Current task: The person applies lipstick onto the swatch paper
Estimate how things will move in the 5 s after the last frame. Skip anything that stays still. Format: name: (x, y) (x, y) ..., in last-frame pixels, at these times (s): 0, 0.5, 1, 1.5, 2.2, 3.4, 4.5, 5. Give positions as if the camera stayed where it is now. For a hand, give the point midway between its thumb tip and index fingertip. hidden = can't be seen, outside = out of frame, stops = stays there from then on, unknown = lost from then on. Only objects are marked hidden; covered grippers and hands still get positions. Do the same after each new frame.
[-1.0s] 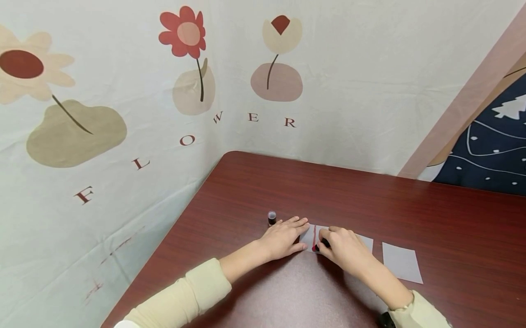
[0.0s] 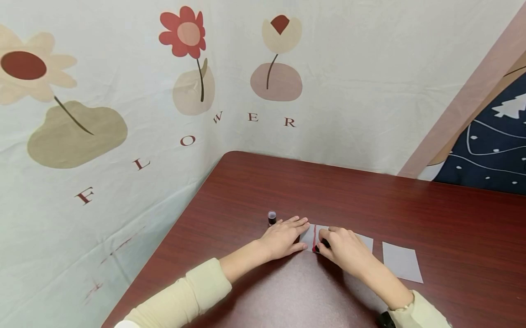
red lipstick in black tube: (322, 245) (324, 245) (336, 240) (360, 240) (387, 244) (377, 230) (369, 228) (368, 227)
right hand: (315, 246) (315, 248) (325, 241) (349, 240) (374, 244) (365, 232) (358, 227) (358, 228)

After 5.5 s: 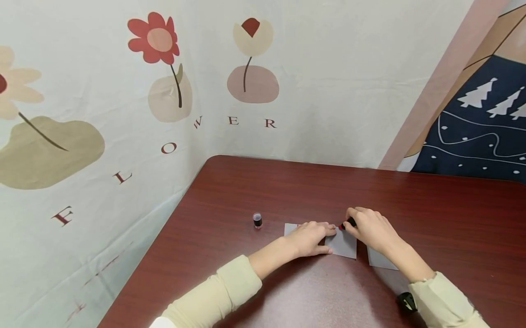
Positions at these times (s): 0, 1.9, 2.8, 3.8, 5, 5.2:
red lipstick in black tube: (350, 222) (350, 225) (350, 226) (353, 230) stops
right hand: (340, 224) (341, 227) (340, 229) (343, 231) (345, 236) (346, 236)

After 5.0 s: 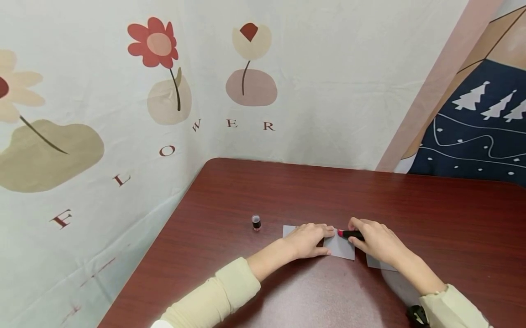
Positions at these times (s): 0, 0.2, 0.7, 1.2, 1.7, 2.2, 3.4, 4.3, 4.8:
red lipstick in black tube: (352, 234) (352, 234) (352, 235) (353, 236) (353, 236) (353, 238) (352, 242) (352, 244) (352, 246)
right hand: (343, 237) (344, 238) (343, 239) (344, 239) (344, 240) (343, 243) (343, 246) stops

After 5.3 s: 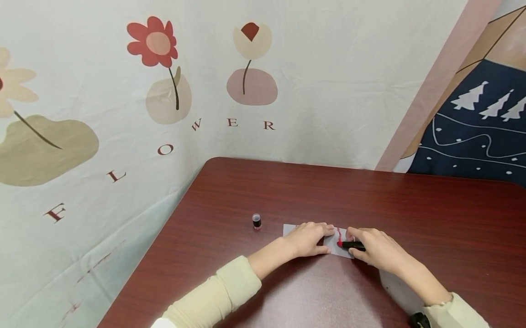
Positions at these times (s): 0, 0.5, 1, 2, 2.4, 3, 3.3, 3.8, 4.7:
red lipstick in black tube: (353, 245) (353, 246) (352, 248) (352, 250) (352, 252) (352, 254) (353, 255) (352, 256) (396, 247)
right hand: (343, 250) (344, 251) (343, 252) (344, 255) (344, 256) (344, 258) (343, 260) (344, 261) (383, 252)

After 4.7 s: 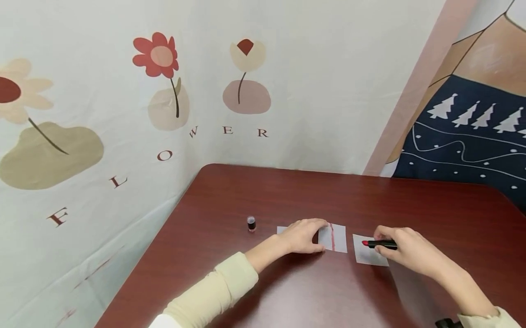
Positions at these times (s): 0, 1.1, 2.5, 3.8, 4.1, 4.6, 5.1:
red lipstick in black tube: (380, 243) (401, 238) (386, 233) (382, 235) stops
left hand: (320, 238) (351, 244) (354, 248) stops
right hand: (369, 248) (391, 241) (380, 236) stops

